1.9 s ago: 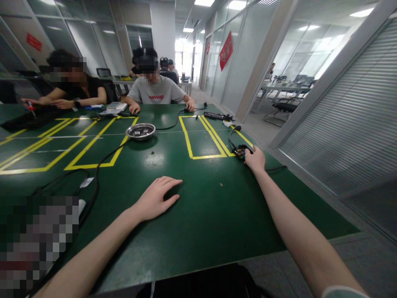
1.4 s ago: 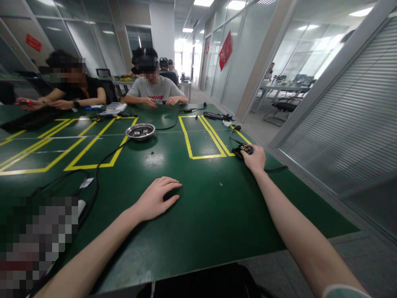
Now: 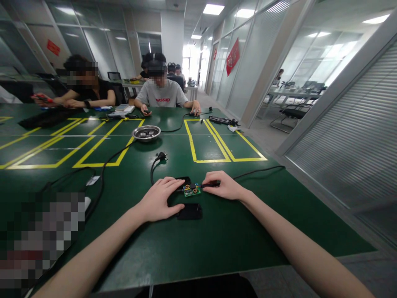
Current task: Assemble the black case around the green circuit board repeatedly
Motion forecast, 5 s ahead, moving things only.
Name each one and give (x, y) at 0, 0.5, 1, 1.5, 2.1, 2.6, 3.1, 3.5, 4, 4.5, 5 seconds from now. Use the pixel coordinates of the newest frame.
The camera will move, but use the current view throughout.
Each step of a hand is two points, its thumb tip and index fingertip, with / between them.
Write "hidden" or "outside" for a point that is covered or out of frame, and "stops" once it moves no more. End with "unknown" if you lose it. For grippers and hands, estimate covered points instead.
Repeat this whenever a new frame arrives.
green circuit board with power cord: (192, 190) (184, 190) (183, 185) (183, 195) stops
black case top half: (183, 181) (183, 179) (183, 179) (183, 179) (183, 179) (182, 179) (186, 182) (186, 185) (186, 192) stops
black case bottom half: (190, 212) (188, 203) (184, 201) (184, 201) (185, 200) (185, 198) stops
left hand: (181, 205)/(187, 183) (180, 196)/(184, 185) (168, 189)/(170, 190) (167, 198)/(169, 198) (170, 195)/(172, 199) (170, 183)/(169, 180) (174, 184)/(172, 184) (172, 185)/(172, 187) (175, 189)/(175, 189) (181, 199)/(178, 192) (183, 196)/(180, 191)
right hand: (202, 189)/(202, 190) (194, 191)/(192, 190) (194, 185)/(193, 185) (195, 195)/(194, 195) (197, 195)/(197, 197) (191, 183)/(189, 181) (193, 186)/(192, 178) (193, 185)/(191, 181) (192, 197)/(191, 190) (191, 201)/(188, 188) (187, 198)/(185, 187)

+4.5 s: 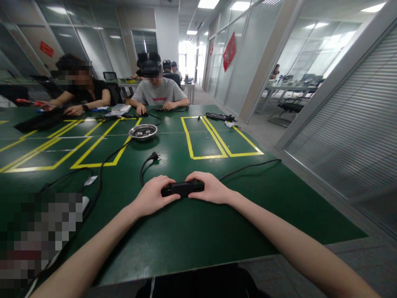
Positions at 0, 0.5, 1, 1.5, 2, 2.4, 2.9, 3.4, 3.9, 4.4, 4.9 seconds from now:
green circuit board with power cord: (181, 191) (181, 191) (181, 191) (181, 191) (181, 191) (181, 191) (181, 191) (181, 191) (181, 191) (181, 191) (248, 148)
black case top half: (183, 187) (183, 186) (184, 189) (189, 189) (185, 188) (184, 187) (233, 141) (233, 151) (245, 148) (248, 145) hidden
black case bottom half: (184, 194) (183, 192) (185, 195) (189, 196) (185, 192) (185, 192) (230, 144) (231, 154) (244, 152) (241, 153) (241, 150)
left hand: (179, 195)/(176, 188) (180, 192)/(178, 188) (184, 196)/(181, 191) (184, 197)/(188, 186) (182, 188)/(181, 187) (181, 194)/(177, 187) (180, 193)/(182, 194) (180, 194)/(185, 189) (180, 194)/(185, 190) stops
right hand: (189, 197)/(185, 185) (185, 194)/(183, 184) (184, 193)/(184, 188) (188, 179)/(186, 186) (189, 192)/(181, 186) (186, 193)/(182, 184) (234, 141)/(231, 143) (238, 150)/(235, 151) (241, 150)/(246, 146) (253, 145)/(249, 150) (244, 148)/(249, 147)

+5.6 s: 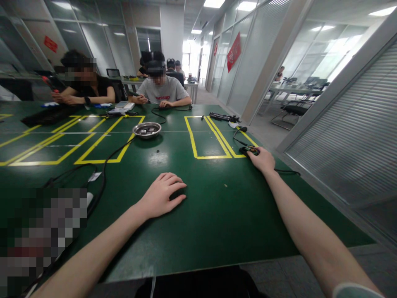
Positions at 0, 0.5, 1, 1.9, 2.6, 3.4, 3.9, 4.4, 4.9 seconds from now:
green circuit board with power cord: (253, 151) (223, 157) (188, 191) (183, 189) (182, 184) (184, 194) (183, 193) (182, 187) (182, 185)
black case bottom half: (244, 151) (216, 160) (181, 203) (184, 200) (184, 200) (184, 200) (184, 198) (184, 192) (183, 189)
left hand: (185, 196)/(187, 189) (183, 190)/(184, 174) (185, 208)/(181, 195) (183, 194)/(182, 184) (176, 182)/(174, 183) (176, 196)/(173, 198) (174, 194)/(172, 195) (173, 187)/(168, 193) (174, 184)/(176, 180)
right hand: (247, 151)/(252, 149) (218, 161)/(219, 157) (189, 197)/(186, 187) (185, 199)/(181, 184) (190, 186)/(188, 178) (198, 191)/(198, 193) (195, 193)/(194, 193) (191, 183)/(193, 185) (191, 179)/(187, 177)

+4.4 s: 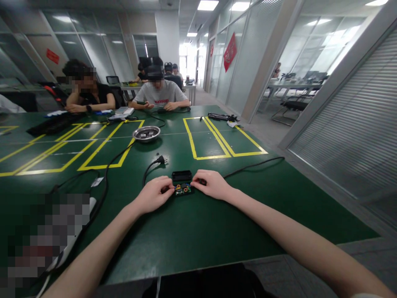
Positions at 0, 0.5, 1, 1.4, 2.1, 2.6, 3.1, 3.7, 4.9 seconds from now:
black case top half: (182, 175) (181, 176) (181, 176) (181, 175) (182, 184) (185, 187) (185, 190) (185, 185) (220, 148)
black case bottom half: (184, 194) (183, 190) (183, 190) (183, 190) (183, 190) (185, 193) (186, 195) (185, 191) (218, 152)
left hand: (173, 189)/(169, 195) (174, 186)/(176, 182) (173, 182)/(171, 171) (172, 179)/(172, 171) (173, 177)/(173, 181) (181, 189)/(176, 188) (185, 193)/(177, 191) (182, 190)/(179, 187) (180, 191)/(185, 177)
right hand: (191, 185)/(194, 186) (191, 181)/(187, 178) (190, 178)/(188, 179) (190, 178)/(189, 170) (190, 175)/(187, 170) (188, 190)/(189, 187) (186, 193)/(185, 189) (185, 192)/(181, 181) (223, 147)/(216, 142)

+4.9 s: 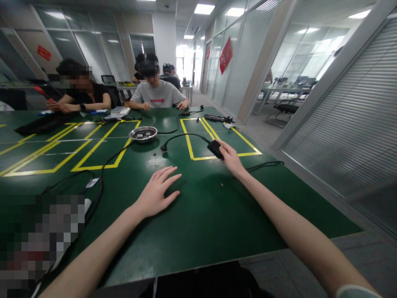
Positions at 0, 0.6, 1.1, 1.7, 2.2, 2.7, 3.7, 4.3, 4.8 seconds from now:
green circuit board with power cord: hidden hidden (246, 153) (251, 151) (249, 152) (188, 193) (186, 191) (186, 188) (181, 187)
black case top half: (216, 149) (244, 149) (250, 148) hidden hidden hidden (182, 179) (180, 174) (179, 175)
black case bottom half: (215, 152) (242, 152) (244, 154) (245, 153) (240, 153) (179, 197) (186, 202) stops
left hand: (177, 191)/(182, 177) (178, 196)/(183, 189) (178, 197)/(183, 190) (179, 197)/(183, 189) (180, 197)/(184, 189) (183, 198)/(186, 184) (186, 209)/(183, 181) (181, 196)/(181, 175) (179, 194)/(179, 185)
right hand: (219, 148)/(213, 143) (240, 153)/(245, 149) (251, 151)/(253, 149) (243, 151)/(249, 149) (241, 154)/(245, 151) (187, 198)/(180, 190) (182, 195)/(181, 188) (189, 193)/(184, 183) (186, 189)/(184, 185)

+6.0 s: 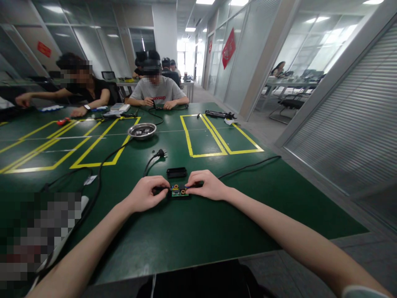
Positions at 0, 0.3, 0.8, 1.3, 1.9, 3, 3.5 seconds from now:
black case bottom half: (181, 197) (181, 197) (180, 196) (180, 191) stops
left hand: (167, 190)/(170, 192) (169, 193)/(171, 195) (168, 192)/(169, 194) (167, 192)/(170, 191) (167, 177)/(167, 174) (169, 179)/(166, 176) (161, 179)/(166, 179)
right hand: (185, 193)/(187, 191) (184, 194)/(189, 195) (188, 191)/(186, 191) (194, 187)/(192, 187) (188, 173)/(187, 171) (187, 176)/(187, 173) (189, 169)/(189, 175)

